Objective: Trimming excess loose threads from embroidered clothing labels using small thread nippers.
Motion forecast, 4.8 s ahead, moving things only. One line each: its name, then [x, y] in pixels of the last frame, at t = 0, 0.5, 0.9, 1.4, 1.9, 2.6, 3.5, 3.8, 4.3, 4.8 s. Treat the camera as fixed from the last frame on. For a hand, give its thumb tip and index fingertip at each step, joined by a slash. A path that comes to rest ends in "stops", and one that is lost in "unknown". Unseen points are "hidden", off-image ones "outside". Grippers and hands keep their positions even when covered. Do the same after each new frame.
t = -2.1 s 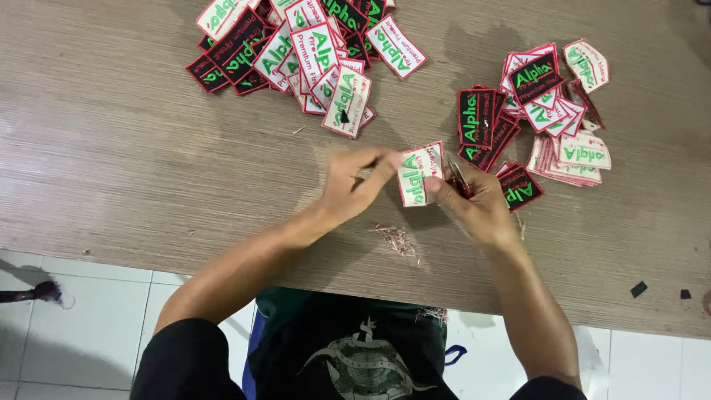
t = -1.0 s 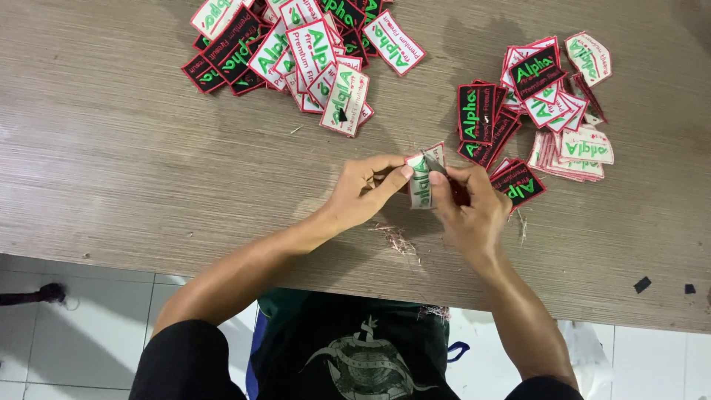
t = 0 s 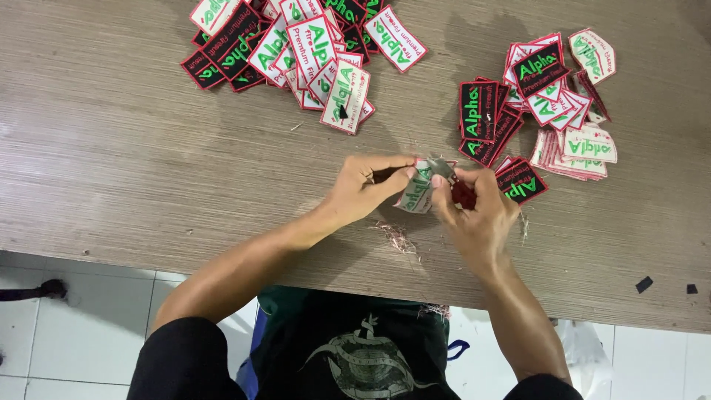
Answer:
red-handled thread nippers: [454, 182] [463, 180] [442, 178] [446, 181] [443, 185] [466, 174] [464, 189] [458, 187] [469, 178] [464, 175]
black Alpha label with white backing: [421, 187] [421, 172] [405, 180] [406, 188] [406, 182] [418, 178] [423, 193] [416, 187] [419, 188] [426, 178]
left hand: [409, 171]/[420, 159] [405, 160]/[407, 137] [402, 151]/[407, 142] [406, 157]/[413, 152] [397, 150]/[405, 146] [380, 137]/[385, 152] [416, 177]/[413, 133] [412, 168]/[405, 121] [419, 171]/[416, 139] [408, 158]/[414, 156]
right hand: [443, 175]/[459, 176] [451, 177]/[469, 174] [429, 177]/[448, 176] [433, 178]/[450, 178] [430, 181]/[444, 182] [441, 171]/[438, 180] [435, 174]/[438, 172] [438, 184]/[455, 177] [441, 183]/[456, 175] [446, 167]/[449, 175]

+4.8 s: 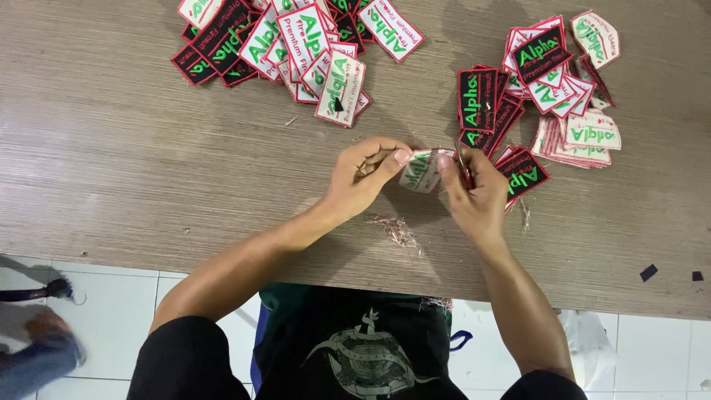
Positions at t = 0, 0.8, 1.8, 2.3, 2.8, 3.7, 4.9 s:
red-handled thread nippers: [463, 167] [438, 173] [519, 139] [504, 145] [488, 155] [454, 165] [468, 143]
black Alpha label with white backing: [424, 170] [432, 174] [468, 132] [448, 137] [434, 149] [415, 178] [428, 126]
white label with black scrap: [340, 89] [340, 89] [340, 89] [405, 136] [390, 78] stops
left hand: [406, 151]/[412, 148] [399, 149]/[404, 151] [436, 199]/[434, 182] [428, 232]/[439, 207] [414, 164]/[411, 125] [425, 183]/[420, 166] [398, 151]/[401, 140]
right hand: [445, 159]/[448, 166] [426, 172]/[444, 173] [484, 139]/[501, 131] [463, 145]/[471, 140] [456, 150]/[459, 145] [433, 159]/[432, 171] [451, 152]/[470, 127]

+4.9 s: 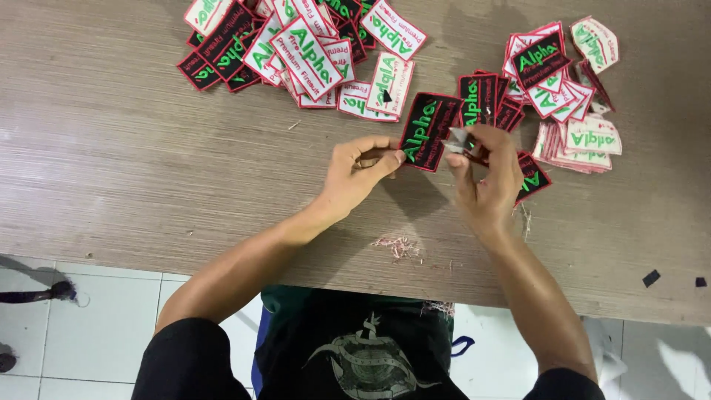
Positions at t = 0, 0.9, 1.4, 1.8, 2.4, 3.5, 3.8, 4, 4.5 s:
red-handled thread nippers: [469, 148] [431, 149] [439, 160] [430, 166] [428, 171] [455, 149] [444, 153] stops
black Alpha label with white backing: [429, 131] [420, 119] [418, 133] [403, 148] [394, 154] [395, 144] [394, 145] [398, 149] [394, 142]
left hand: [399, 156]/[402, 145] [406, 144]/[410, 134] [411, 145]/[409, 133] [387, 130]/[388, 131] [397, 129]/[401, 130] [390, 130]/[396, 132] [392, 133]/[396, 137] [401, 153]/[401, 147] [401, 146]/[400, 141]
right hand: [452, 156]/[470, 132] [423, 150]/[436, 142] [421, 157]/[433, 175] [412, 168]/[425, 177] [408, 173]/[418, 179] [444, 151]/[463, 141] [436, 154]/[454, 145] stops

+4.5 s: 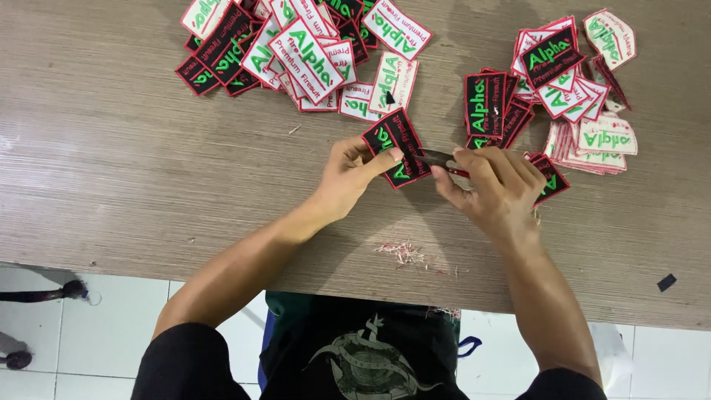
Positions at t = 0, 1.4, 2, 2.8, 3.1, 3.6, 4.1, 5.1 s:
red-handled thread nippers: [447, 162] [460, 177] [454, 180] [451, 174] [452, 179] [450, 177] [448, 178] [445, 163]
black Alpha label with white backing: [397, 148] [400, 143] [402, 149] [396, 131] [400, 137] [398, 136] stops
right hand: [438, 165]/[459, 154] [445, 177]/[467, 170] [438, 178]/[459, 170] [433, 175]/[470, 176] [431, 184]/[466, 175] [433, 178]/[470, 178] [433, 178]/[466, 180] [431, 167]/[451, 154]

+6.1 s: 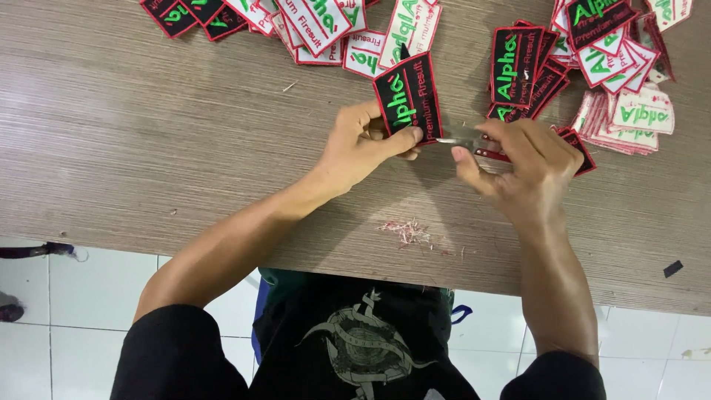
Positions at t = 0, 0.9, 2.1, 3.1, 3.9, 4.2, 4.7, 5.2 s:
red-handled thread nippers: [474, 142] [466, 143] [480, 133] [461, 138] [488, 131] [482, 130] [470, 135] [464, 135]
black Alpha label with white backing: [409, 100] [411, 102] [413, 102] [422, 114] [426, 115] [424, 121] [414, 128] [412, 126]
left hand: [420, 131]/[421, 121] [422, 137]/[417, 136] [428, 135]/[425, 120] [422, 126]/[425, 121] [430, 127]/[433, 118] [430, 145]/[429, 113] [420, 136]/[419, 111] [415, 133]/[416, 109]
right hand: [452, 143]/[480, 131] [451, 146]/[480, 136] [483, 116]/[471, 121] [440, 136]/[468, 132] [467, 126]/[491, 128] [464, 128]/[492, 126] [454, 136]/[481, 132] [452, 133]/[475, 133]

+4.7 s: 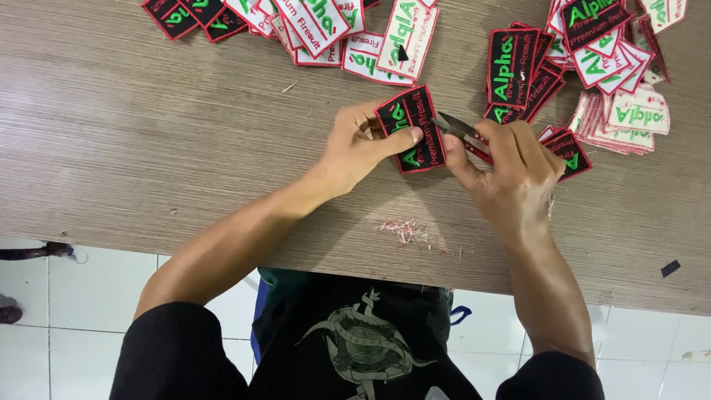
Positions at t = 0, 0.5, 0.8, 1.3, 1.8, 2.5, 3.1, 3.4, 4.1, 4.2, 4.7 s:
red-handled thread nippers: [467, 136] [461, 136] [468, 140] [494, 139] [468, 129] [458, 133] [462, 143] [464, 144] [462, 143] [473, 133] [459, 129]
black Alpha label with white backing: [412, 129] [410, 127] [410, 126] [432, 144] [416, 131] [416, 131] [420, 136] [422, 136] [418, 130] stops
left hand: [418, 136]/[417, 111] [413, 134]/[414, 110] [413, 135]/[412, 111] [418, 140]/[428, 134] [415, 128]/[415, 101] [420, 134]/[421, 106] [423, 143]/[422, 80] [423, 141]/[422, 78] [413, 122]/[415, 97] [410, 117]/[411, 93] [421, 120]/[422, 95]
right hand: [451, 136]/[478, 132] [449, 134]/[472, 133] [450, 133]/[467, 139] [471, 117]/[470, 126] [450, 135]/[473, 111] [449, 135]/[470, 123] [440, 145]/[467, 135] [444, 141]/[470, 143] [443, 134]/[448, 130] [463, 132]/[466, 120] [447, 129]/[469, 124]

